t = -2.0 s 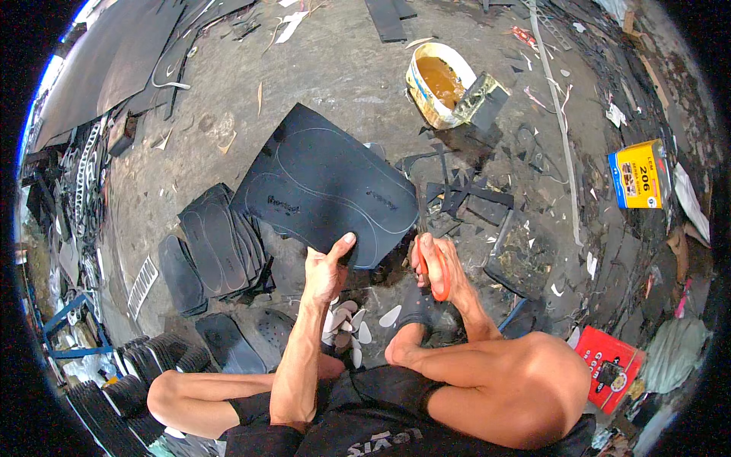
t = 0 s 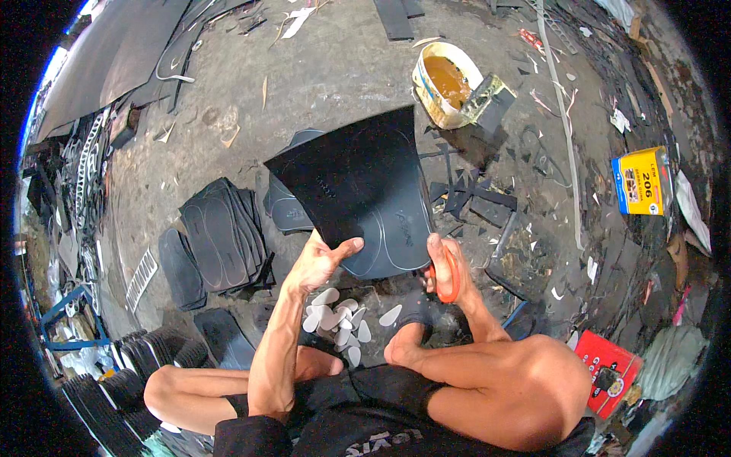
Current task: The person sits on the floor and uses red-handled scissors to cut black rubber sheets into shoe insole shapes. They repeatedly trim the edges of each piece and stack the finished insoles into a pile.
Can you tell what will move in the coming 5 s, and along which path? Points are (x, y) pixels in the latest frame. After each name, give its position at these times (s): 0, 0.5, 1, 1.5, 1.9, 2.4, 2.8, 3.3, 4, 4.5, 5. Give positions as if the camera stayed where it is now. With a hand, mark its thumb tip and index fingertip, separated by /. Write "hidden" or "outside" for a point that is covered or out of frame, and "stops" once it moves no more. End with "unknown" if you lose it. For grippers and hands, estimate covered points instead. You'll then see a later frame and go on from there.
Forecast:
red-handled scissors: (440, 251) (436, 240) (445, 234) (454, 230) (455, 220) (455, 224) (453, 228) (458, 233) (503, 236) (486, 228) (469, 227)
black rubber sheet with insole outlines: (360, 192) (365, 190) (381, 199) (379, 213) (369, 220) (360, 225) (364, 234) (375, 246) (402, 276) (323, 158) (323, 158)
left hand: (364, 242)/(354, 220) (353, 221)/(345, 202) (362, 221)/(360, 209) (357, 231)/(355, 216) (349, 232)/(351, 223) (347, 203)/(355, 191) (356, 217)/(361, 214) (376, 225)/(378, 224) (419, 248)/(411, 244) (264, 204)/(238, 212) (206, 228)/(202, 223)
right hand: (435, 233)/(427, 266) (438, 231)/(436, 260) (445, 222)/(439, 255) (449, 218)/(449, 248) (448, 223)/(466, 244) (448, 229)/(467, 247) (442, 235)/(460, 247) (448, 238)/(463, 247) (498, 244)/(521, 255) (490, 228)/(489, 255) (465, 229)/(458, 247)

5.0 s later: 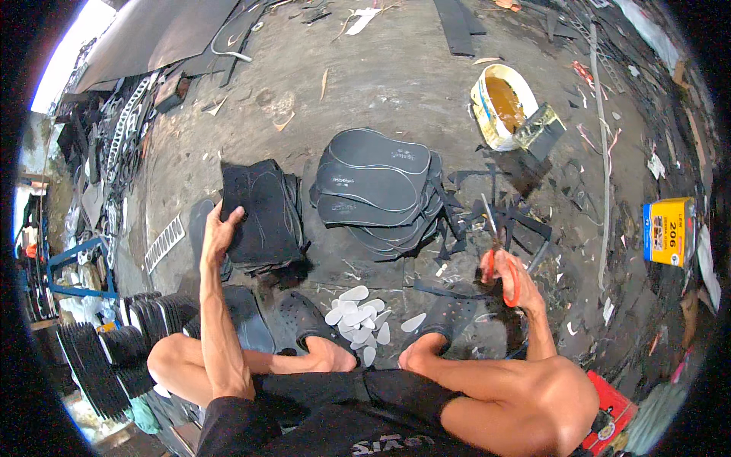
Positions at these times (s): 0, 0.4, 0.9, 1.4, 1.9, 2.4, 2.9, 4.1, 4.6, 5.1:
red-handled scissors: (499, 251) (465, 231) (479, 246) (483, 252) (485, 256) (493, 256) (506, 261) (491, 236) (496, 239) (457, 248)
black rubber sheet with insole outlines: (256, 213) (404, 226) (404, 247) (402, 255) (409, 267) (428, 297) (415, 298) (418, 189) (391, 171) (398, 195)
left hand: (239, 212)/(234, 206) (360, 214)/(360, 206) (371, 235)/(372, 227) (376, 250)/(384, 235) (391, 265)/(394, 248) (411, 283)/(414, 275) (405, 280)/(406, 273) (402, 220)/(398, 217) (395, 202)/(388, 192) (417, 218)/(419, 223)
right hand: (496, 252)/(485, 269) (462, 232)/(457, 241) (474, 246)/(481, 259) (474, 258)/(486, 264) (475, 261)/(489, 271) (485, 261)/(497, 269) (498, 267)/(521, 272) (495, 228)/(482, 258) (486, 239)/(478, 255) (458, 239)/(448, 268)

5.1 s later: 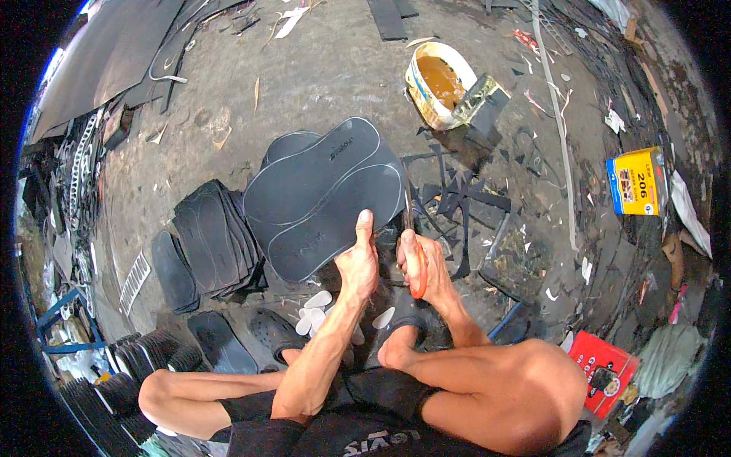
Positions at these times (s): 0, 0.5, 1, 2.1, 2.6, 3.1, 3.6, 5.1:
red-handled scissors: (411, 238) (421, 238) (433, 237) (456, 228) (401, 230) (434, 232) (461, 226) (449, 212)
black rubber sheet with insole outlines: (322, 200) (335, 205) (348, 208) (294, 174) (294, 174) (294, 174) (294, 174) hidden
black rubber sheet with insole outlines: (210, 238) (210, 238) (210, 238) (211, 236) (279, 217) (345, 233) (352, 281) (321, 181)
left hand: (364, 215)/(369, 219) (371, 228)/(367, 229) (380, 239)/(373, 237) (217, 248)/(185, 257) (247, 211)/(238, 187) (321, 226)/(317, 193) (333, 258)/(338, 217) (330, 210)/(333, 207)
right hand: (409, 229)/(407, 259) (421, 223)/(415, 260) (432, 222)/(416, 255) (460, 217)/(442, 248) (404, 227)/(390, 245) (427, 223)/(430, 253) (457, 231)/(453, 243) (441, 210)/(440, 234)

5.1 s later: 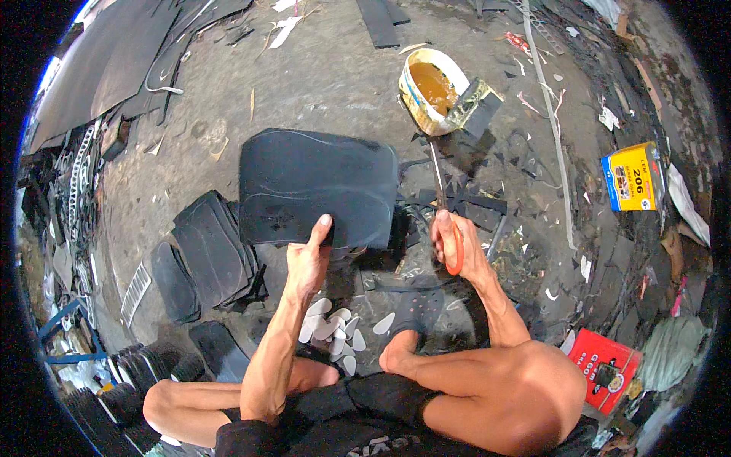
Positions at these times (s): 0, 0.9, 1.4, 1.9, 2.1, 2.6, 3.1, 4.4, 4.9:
red-handled scissors: (445, 217) (411, 239) (434, 227) (448, 230) (444, 228) (399, 234) (454, 227) (437, 228) (433, 230)
black rubber sheet with insole outlines: (318, 191) (317, 210) (318, 208) (287, 192) (287, 192) (287, 192) (287, 192) hidden hidden
black rubber sheet with insole outlines: (211, 247) (211, 247) (211, 247) (211, 247) (203, 252) (289, 240) (342, 251) (319, 191) (331, 199)
left hand: (328, 218)/(331, 215) (362, 229)/(371, 239) (361, 231)/(361, 234) (224, 242)/(194, 259) (217, 260)/(187, 270) (277, 223)/(274, 202) (325, 251)/(327, 230) (334, 223)/(331, 211) (342, 230)/(340, 228)
right hand: (437, 215)/(437, 239) (407, 230)/(403, 258) (437, 218)/(423, 251) (457, 217)/(436, 245) (449, 218)/(431, 246) (410, 232)/(402, 248) (448, 230)/(453, 246) (430, 232)/(437, 237) (425, 222)/(432, 254)

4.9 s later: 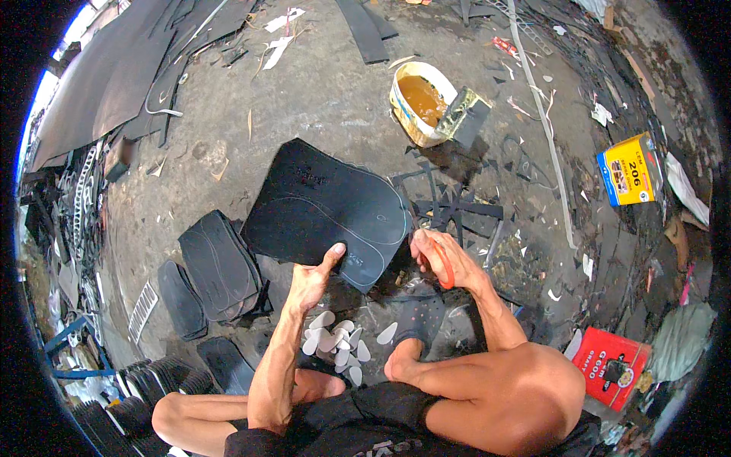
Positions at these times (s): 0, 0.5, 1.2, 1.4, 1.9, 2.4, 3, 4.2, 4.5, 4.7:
red-handled scissors: (427, 240) (396, 263) (402, 261) (421, 246) (406, 257) (430, 233) (452, 208) (435, 244) (443, 256) (445, 261)
black rubber sheet with insole outlines: (327, 215) (287, 215) (286, 248) (280, 213) (294, 210) stops
black rubber sheet with insole outlines: (217, 265) (217, 265) (217, 265) (217, 265) (220, 266) (218, 264) (215, 263) (348, 304) (352, 325) (353, 328)
left hand: (339, 244)/(338, 243) (337, 221)/(344, 230) (350, 241)/(353, 241) (334, 232)/(327, 232) (222, 272)/(192, 281) (218, 275)/(193, 282) (200, 269)/(196, 269) (327, 298)/(328, 255) (340, 314)/(360, 282) (342, 318)/(361, 295)
right hand: (419, 232)/(428, 264) (391, 258)/(388, 266) (396, 254)/(393, 281) (421, 243)/(408, 268) (403, 259)/(411, 279) (424, 226)/(421, 257) (426, 207)/(431, 211) (432, 255)/(430, 249) (433, 274)/(448, 261) (438, 277)/(449, 268)

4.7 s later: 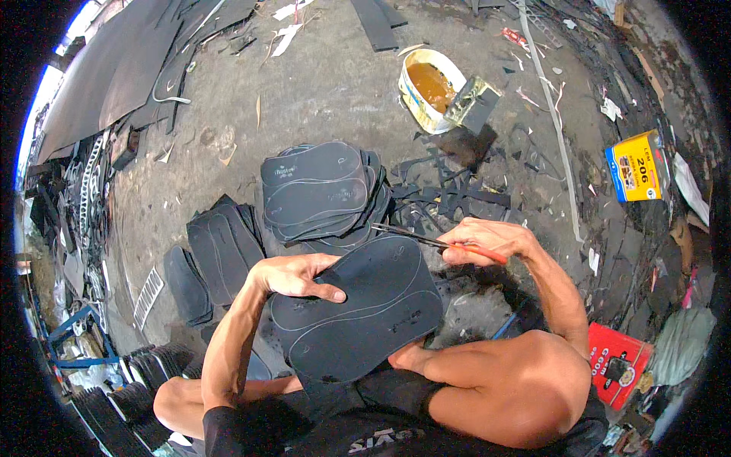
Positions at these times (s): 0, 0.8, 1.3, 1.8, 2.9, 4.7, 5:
red-handled scissors: (451, 246) (479, 209) (432, 220) (434, 232) (437, 235) (446, 231) (438, 232)
black rubber sheet with insole outlines: (356, 311) (346, 219) (334, 197) (336, 199) (316, 191) hidden hidden
black rubber sheet with insole outlines: (224, 249) (224, 249) (224, 249) (224, 249) (224, 249) (230, 232) (266, 211)
left hand: (346, 302)/(366, 279) (334, 238)/(330, 221) (349, 225)/(351, 231) (347, 230)/(344, 231) (315, 231)/(303, 235) (221, 232)/(217, 226) (263, 210)/(256, 214)
right hand: (443, 261)/(455, 253) (470, 217)/(479, 234) (426, 217)/(428, 227) (431, 221)/(436, 251) (436, 228)/(425, 256) (443, 226)/(439, 251) (433, 224)/(431, 250)

